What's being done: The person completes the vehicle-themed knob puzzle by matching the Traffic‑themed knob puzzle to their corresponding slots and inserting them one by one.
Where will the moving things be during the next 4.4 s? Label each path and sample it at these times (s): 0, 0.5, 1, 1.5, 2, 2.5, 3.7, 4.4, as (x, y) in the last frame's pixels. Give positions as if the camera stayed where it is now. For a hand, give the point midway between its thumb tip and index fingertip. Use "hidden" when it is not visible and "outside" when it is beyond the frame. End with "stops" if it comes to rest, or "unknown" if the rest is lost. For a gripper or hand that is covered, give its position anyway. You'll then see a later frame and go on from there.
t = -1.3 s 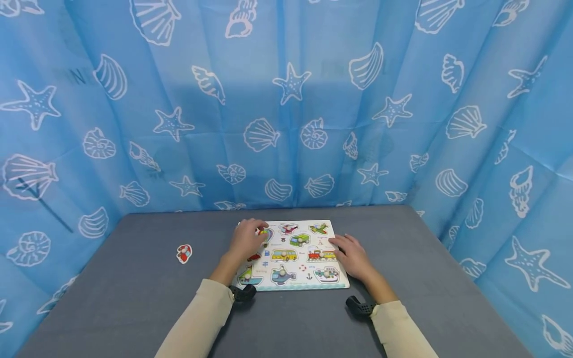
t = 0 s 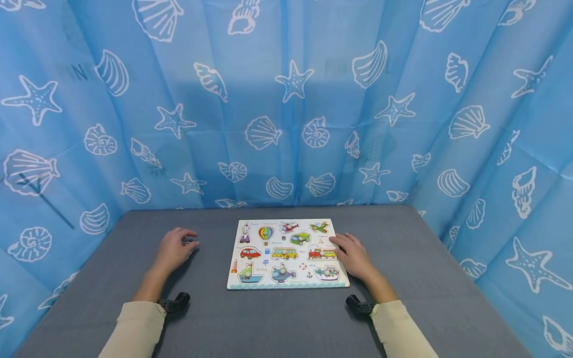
red car puzzle piece: hidden (186, 250) (186, 251) (188, 252) (195, 254) (214, 258) (250, 254) (251, 254)
left hand: (203, 239) (192, 249) (191, 248) (192, 249) (198, 252) (216, 255) (249, 257) (255, 254)

